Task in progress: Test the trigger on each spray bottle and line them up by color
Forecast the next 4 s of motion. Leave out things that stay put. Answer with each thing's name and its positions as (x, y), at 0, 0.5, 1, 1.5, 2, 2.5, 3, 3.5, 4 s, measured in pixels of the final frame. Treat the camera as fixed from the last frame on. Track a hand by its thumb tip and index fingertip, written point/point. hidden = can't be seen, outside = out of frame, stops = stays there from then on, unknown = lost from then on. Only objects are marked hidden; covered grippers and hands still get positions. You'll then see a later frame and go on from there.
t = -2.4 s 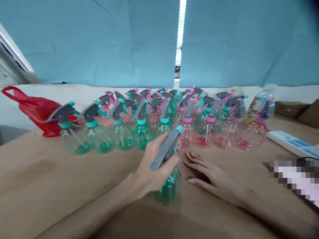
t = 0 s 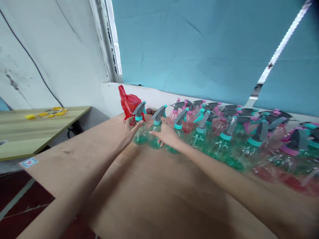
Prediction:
green spray bottle with grey trigger head: (157, 133) (170, 173) outside (298, 215) (299, 202) (302, 201) (303, 201) (300, 201) (293, 200)
left hand: (140, 122)/(136, 118) (168, 166)/(157, 145) outside/(311, 199) (317, 193)/(316, 179) (312, 182)/(316, 168) (313, 185)/(318, 172) (314, 183)/(315, 178) (311, 184)/(315, 176) (294, 180)/(302, 175)
right hand: (149, 132)/(156, 124) (168, 179)/(169, 157) outside/(275, 232) (293, 225)/(268, 189) (283, 222)/(263, 186) unknown

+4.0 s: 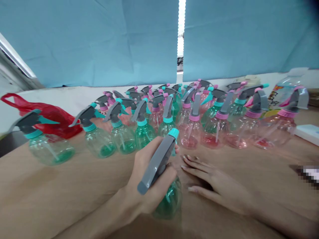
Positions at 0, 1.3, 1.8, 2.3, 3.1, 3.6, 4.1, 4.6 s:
green spray bottle with grey trigger head: (165, 187) (164, 181) (163, 183) (164, 181) (167, 178) stops
left hand: (168, 164)/(174, 156) (171, 162)/(180, 140) (170, 167)/(174, 157) (172, 159)/(180, 136) (174, 157)/(179, 140) (171, 157)/(175, 149) (172, 153)/(176, 137) (173, 155)/(176, 138)

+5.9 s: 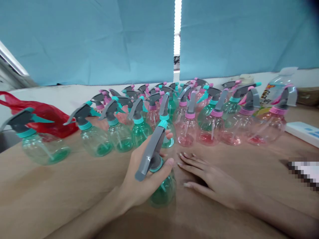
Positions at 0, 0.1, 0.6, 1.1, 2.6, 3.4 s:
left hand: (171, 158)/(172, 134) (172, 158)/(172, 135) (171, 159)/(171, 145) (172, 156)/(172, 131) (175, 157)/(175, 144) (185, 167)/(175, 131)

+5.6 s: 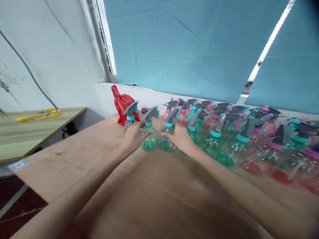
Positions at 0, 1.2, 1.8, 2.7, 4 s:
green spray bottle with grey trigger head: (149, 135) (150, 127) stops
green spray bottle with grey trigger head: (168, 135) (214, 203) outside (296, 197) (301, 194)
left hand: (151, 131)/(148, 124) (240, 181)/(218, 148) (315, 204)/(310, 181) (287, 176)/(295, 172) (287, 176)/(287, 175)
right hand: (162, 133)/(173, 120) (208, 203)/(206, 180) outside/(260, 195) unknown

